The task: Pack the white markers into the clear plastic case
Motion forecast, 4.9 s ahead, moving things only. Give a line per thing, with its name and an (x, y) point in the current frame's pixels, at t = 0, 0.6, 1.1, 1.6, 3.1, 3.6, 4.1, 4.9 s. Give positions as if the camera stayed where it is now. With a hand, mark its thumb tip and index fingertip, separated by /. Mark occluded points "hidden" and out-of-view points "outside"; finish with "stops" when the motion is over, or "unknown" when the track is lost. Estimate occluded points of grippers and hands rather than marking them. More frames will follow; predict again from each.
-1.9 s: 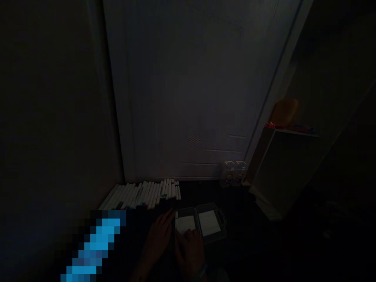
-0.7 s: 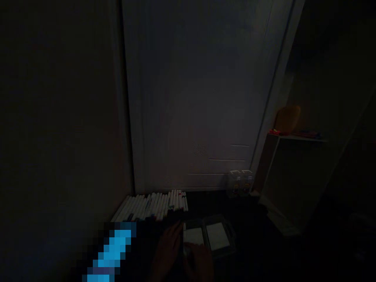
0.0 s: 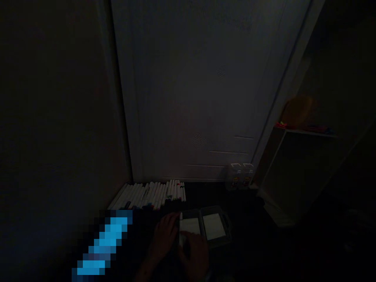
right hand: (183, 246)/(183, 234) (182, 248)/(183, 234) (185, 251)/(180, 232) (184, 251)/(179, 235) (185, 251)/(180, 239) (183, 251)/(180, 240) (193, 227)/(190, 219) (189, 198)/(187, 192)

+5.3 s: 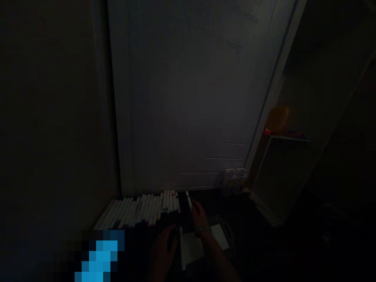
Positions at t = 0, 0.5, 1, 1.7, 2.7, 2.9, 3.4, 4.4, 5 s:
white marker: (182, 248) (182, 248) (182, 248) (182, 248) (182, 248) (182, 248) (184, 246) (205, 214) (189, 231)
white marker: (190, 201) (190, 235) (187, 243) (189, 237) (182, 203) stops
left hand: (175, 237)/(176, 226) (173, 236)/(178, 225) (176, 238)/(181, 224) (175, 238)/(179, 226) (173, 238)/(177, 227) (176, 238)/(179, 228) (177, 239)/(179, 230) (179, 219)/(179, 213) (181, 232)/(179, 231)
right hand: (195, 207)/(192, 201) (199, 259)/(188, 253) (198, 259)/(189, 256) (197, 258)/(190, 253) (192, 225)/(192, 218) (194, 261)/(191, 243) (189, 259)/(185, 246) (212, 234)/(206, 227) (203, 235)/(199, 234)

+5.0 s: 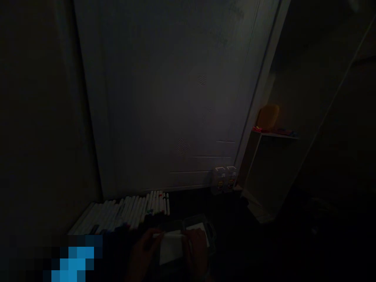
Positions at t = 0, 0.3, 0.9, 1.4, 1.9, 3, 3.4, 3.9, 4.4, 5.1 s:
left hand: (162, 237)/(161, 235) (165, 235)/(164, 233) (168, 231)/(169, 229) (167, 230)/(167, 228) (161, 229)/(164, 225) (160, 230)/(162, 227) (161, 230)/(163, 223) (161, 230)/(163, 226) (158, 228)/(160, 225) (164, 231)/(167, 230)
right hand: (186, 239)/(182, 237) (190, 237)/(186, 236) (191, 237)/(185, 232) (189, 237)/(185, 232) (188, 238)/(183, 233) (190, 239)/(187, 235) (193, 238)/(189, 233) (192, 237)/(191, 229) (188, 240)/(188, 231) (190, 237)/(187, 238)

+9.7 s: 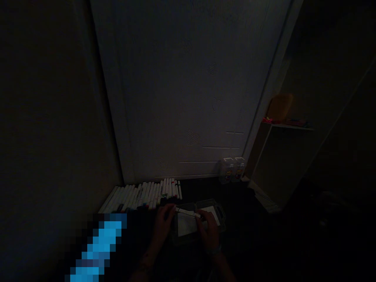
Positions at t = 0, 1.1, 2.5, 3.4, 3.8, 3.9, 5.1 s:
left hand: (175, 208)/(175, 206) (178, 220)/(175, 207) (176, 209)/(177, 208) (175, 208)/(177, 208) (177, 210)/(179, 208) (176, 210)/(178, 207) (180, 212)/(182, 211)
right hand: (200, 218)/(198, 211) (203, 211)/(201, 207) (196, 216)/(195, 208) (195, 218)/(192, 216) (198, 214)/(197, 215) (201, 212)/(201, 207) (204, 210)/(201, 208)

